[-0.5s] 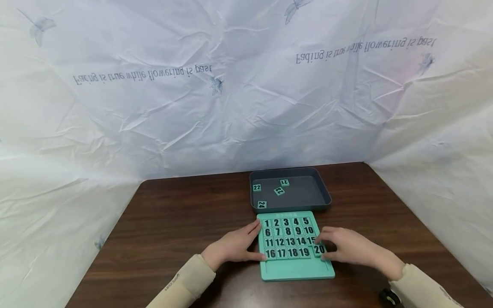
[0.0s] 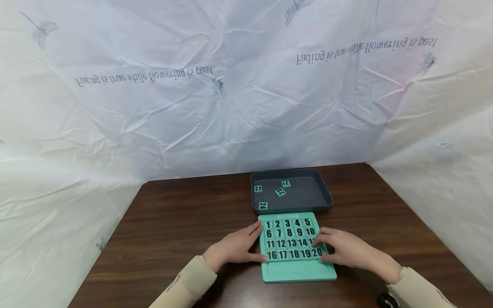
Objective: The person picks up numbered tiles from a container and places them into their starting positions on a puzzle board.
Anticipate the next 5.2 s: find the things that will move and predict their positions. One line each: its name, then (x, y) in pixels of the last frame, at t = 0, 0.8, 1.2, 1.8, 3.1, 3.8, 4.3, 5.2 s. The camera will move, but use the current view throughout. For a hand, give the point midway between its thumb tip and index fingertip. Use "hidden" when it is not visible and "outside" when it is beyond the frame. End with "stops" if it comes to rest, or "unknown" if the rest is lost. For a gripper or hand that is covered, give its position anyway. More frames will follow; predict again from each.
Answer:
green tile numbered 20: (317, 252) (313, 243) (311, 239) stops
green tile numbered 21: (286, 183) (286, 183) (286, 183) (286, 183) (291, 179) (292, 181) (291, 178) (279, 211)
left hand: (267, 243) (266, 235) (266, 233) (266, 234) (265, 232) stops
right hand: (317, 259) (314, 246) (310, 229) (289, 174) (295, 183) (293, 183) (291, 180) (277, 215)

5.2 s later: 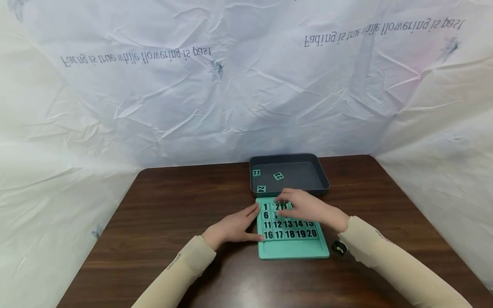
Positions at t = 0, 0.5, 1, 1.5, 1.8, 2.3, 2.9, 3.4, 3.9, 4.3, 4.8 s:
green tile numbered 21: (280, 207) (274, 239) (273, 246) stops
right hand: (277, 211) (272, 244) (269, 251) (269, 249) (268, 241) (262, 196) (249, 155) (254, 164) (257, 174) (257, 177) (261, 172)

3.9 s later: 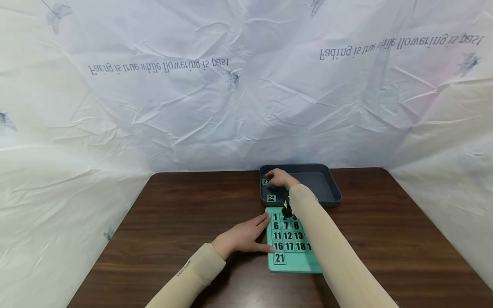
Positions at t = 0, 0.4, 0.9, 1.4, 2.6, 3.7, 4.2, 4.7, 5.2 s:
green tile numbered 22: (266, 181) (266, 183) (270, 179) (271, 163) (290, 222) (296, 257) stops
right hand: (268, 182) (267, 184) (272, 179) (272, 164) (291, 226) (295, 265) (294, 264) (294, 258) (293, 225)

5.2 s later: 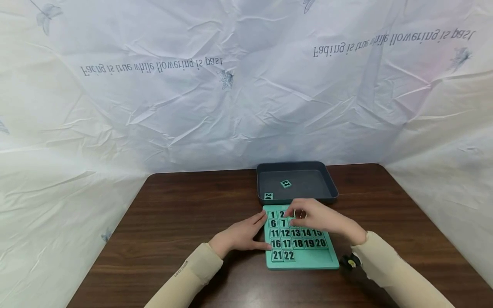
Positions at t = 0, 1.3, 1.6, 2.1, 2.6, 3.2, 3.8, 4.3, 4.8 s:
green tile numbered 23: (286, 183) (285, 184) (289, 187) (299, 188) (301, 197) (304, 239) (303, 252) (303, 255) (303, 257)
right hand: (289, 223) (286, 183) (292, 188) (300, 190) (302, 200) (305, 243) (303, 259) (303, 261) (291, 222)

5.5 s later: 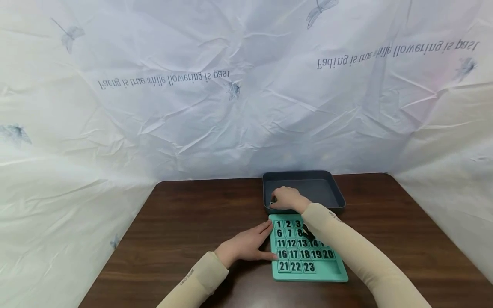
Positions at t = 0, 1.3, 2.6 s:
right hand: (273, 207) (307, 200) unknown

